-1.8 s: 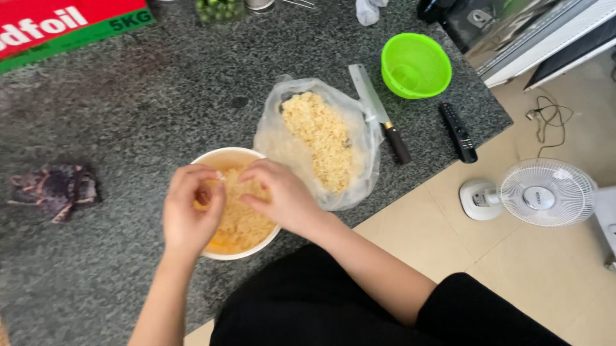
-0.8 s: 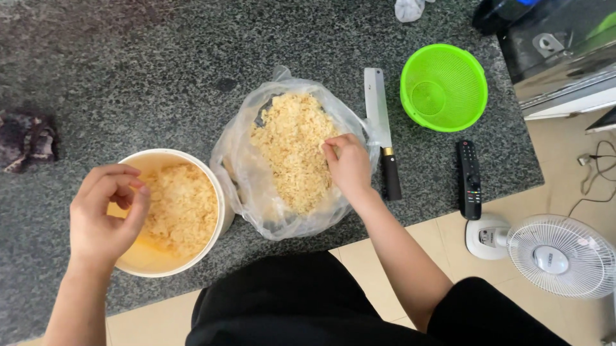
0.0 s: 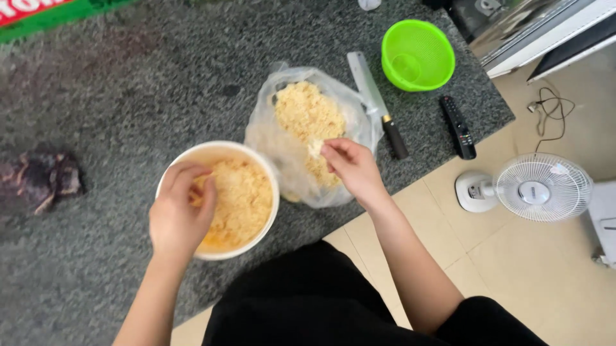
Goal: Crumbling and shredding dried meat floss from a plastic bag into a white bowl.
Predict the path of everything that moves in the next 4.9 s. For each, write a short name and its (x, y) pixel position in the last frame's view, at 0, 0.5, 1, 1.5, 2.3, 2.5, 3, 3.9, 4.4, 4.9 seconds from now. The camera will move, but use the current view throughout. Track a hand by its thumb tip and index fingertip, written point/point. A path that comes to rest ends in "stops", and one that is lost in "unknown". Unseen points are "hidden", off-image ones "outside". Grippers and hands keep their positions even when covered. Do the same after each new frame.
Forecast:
small clump of pale meat floss: (316, 148) (225, 175) (223, 185) (219, 182) (216, 183) (219, 182) (224, 176) (222, 179) (222, 192) (230, 184)
left hand: (211, 181)/(207, 173) (209, 184)/(209, 182) (213, 193)/(209, 188) (212, 193)/(208, 188) (212, 194)/(206, 190) (207, 191)/(203, 184) (207, 189)/(203, 186) (203, 187)/(198, 185) (221, 202)/(216, 192) (217, 195)/(207, 189)
right hand: (324, 150)/(321, 148) (240, 173)/(239, 167) (234, 185)/(236, 181) (229, 186)/(232, 180) (226, 187)/(227, 181) (232, 181)/(232, 176) (240, 176)/(238, 169) (236, 177)/(233, 169) (228, 187)/(226, 167) (236, 177)/(236, 163)

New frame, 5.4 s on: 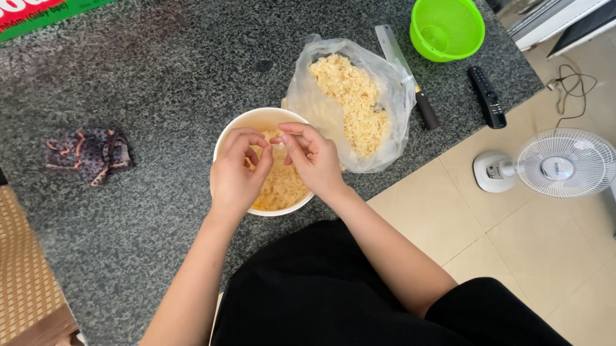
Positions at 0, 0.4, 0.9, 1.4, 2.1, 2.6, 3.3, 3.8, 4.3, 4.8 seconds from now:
left hand: (272, 152)/(264, 147) (277, 158)/(269, 155) (276, 153)/(272, 151) (269, 149)/(264, 145) (269, 147)/(264, 139) (267, 149)/(260, 145) (265, 138)/(262, 139) (269, 144)/(263, 137) (267, 142)/(267, 138) (270, 153)/(263, 155)
right hand: (284, 139)/(280, 128) (280, 144)/(273, 132) (278, 147)/(270, 129) (278, 142)/(274, 134) (282, 140)/(277, 132) (288, 138)/(285, 133) (302, 135)/(300, 131) (309, 137)/(305, 131) (327, 161)/(317, 146) (332, 85)/(324, 88)

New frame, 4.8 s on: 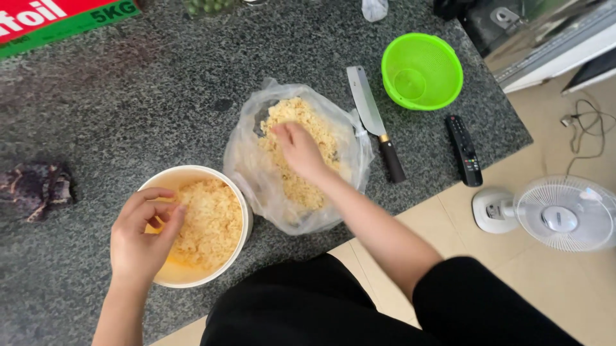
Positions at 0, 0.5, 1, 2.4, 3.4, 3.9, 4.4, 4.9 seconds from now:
small clump of pale meat floss: hidden hidden (272, 131) (184, 198) stops
left hand: (182, 211)/(175, 212) (176, 209)/(170, 201) (174, 208)/(170, 199) (179, 210)/(177, 203) (178, 212)/(175, 202) (169, 206)/(164, 201) (175, 211)/(172, 204) (174, 213)/(173, 201)
right hand: (278, 131)/(273, 132) (262, 134)/(269, 127) (270, 138)/(272, 136) (186, 209)/(191, 204) (189, 211)/(191, 205) (199, 205)/(203, 203) (186, 212)/(188, 206) (187, 210)/(191, 206)

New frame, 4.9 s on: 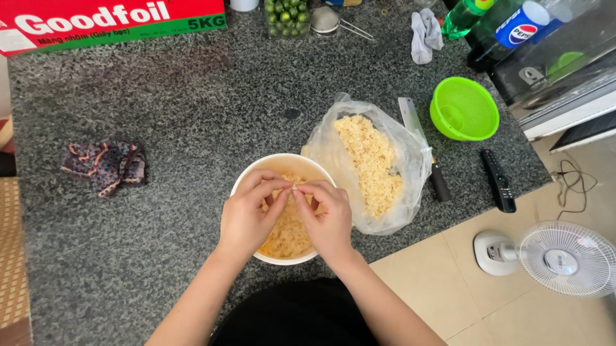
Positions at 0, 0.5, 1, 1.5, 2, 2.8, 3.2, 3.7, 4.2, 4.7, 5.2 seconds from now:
small clump of pale meat floss: hidden hidden hidden hidden hidden hidden (393, 176) (301, 188) (297, 173) (288, 181) (289, 183)
left hand: (288, 195)/(287, 185) (276, 189)/(272, 184) (290, 200)/(288, 193) (274, 188)/(267, 201) (279, 193)/(275, 190) (285, 194)/(281, 194) (283, 196)/(278, 195) (286, 197)/(283, 185) (272, 186)/(267, 185) (283, 193)/(278, 190) (281, 193)/(277, 192)
right hand: (295, 195)/(298, 192) (299, 195)/(303, 191) (298, 197)/(299, 195) (299, 210)/(304, 209) (384, 191)/(382, 181) (398, 188)/(401, 188) (398, 179)/(394, 179) (314, 191)/(313, 187) (301, 180)/(301, 176) (294, 187)/(297, 181) (295, 188)/(298, 182)

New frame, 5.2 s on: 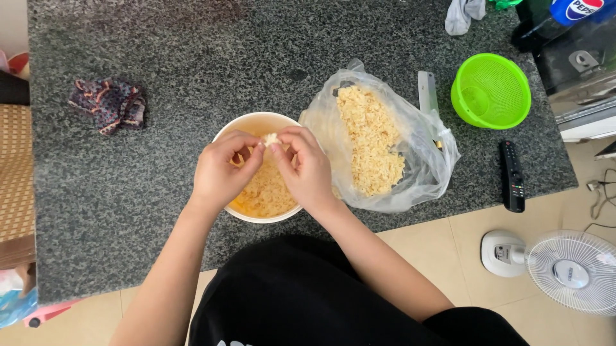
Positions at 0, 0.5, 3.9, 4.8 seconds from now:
small clump of pale meat floss: (270, 139) (271, 143) hidden (278, 166)
left hand: (261, 149)/(257, 147) (262, 153)/(257, 148) (389, 319)/(435, 298) (272, 170)/(271, 167)
right hand: (276, 146)/(280, 140) (272, 151)/(278, 144) (286, 181)/(292, 171) (288, 170)/(289, 163)

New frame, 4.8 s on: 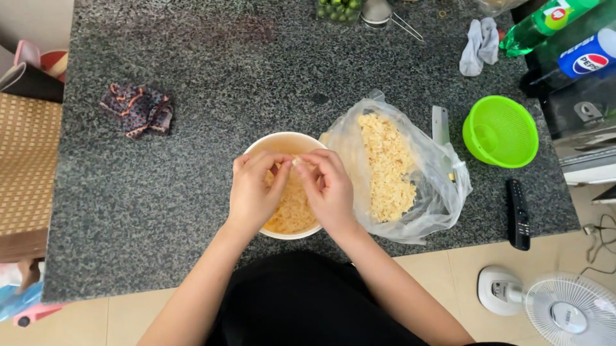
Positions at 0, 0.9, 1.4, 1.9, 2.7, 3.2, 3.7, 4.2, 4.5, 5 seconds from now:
small clump of pale meat floss: hidden hidden hidden hidden hidden (429, 180) (306, 163) (305, 155) (296, 159) (308, 157)
left hand: (288, 165)/(287, 162) (288, 171)/(290, 156) (292, 172)/(292, 161) (289, 165)/(285, 155) (286, 166)/(289, 157) (288, 167)/(291, 156) (302, 176)/(302, 161) (287, 165)/(291, 156) (295, 170)/(292, 162) (285, 164)/(282, 162)
right hand: (303, 166)/(304, 161) (315, 167)/(315, 160) (339, 167)/(345, 160) (369, 184)/(372, 181) (412, 204)/(414, 199) (432, 182)/(430, 182) (320, 164)/(311, 162) (316, 156)/(312, 154) (303, 166)/(302, 161) (316, 162)/(317, 158)

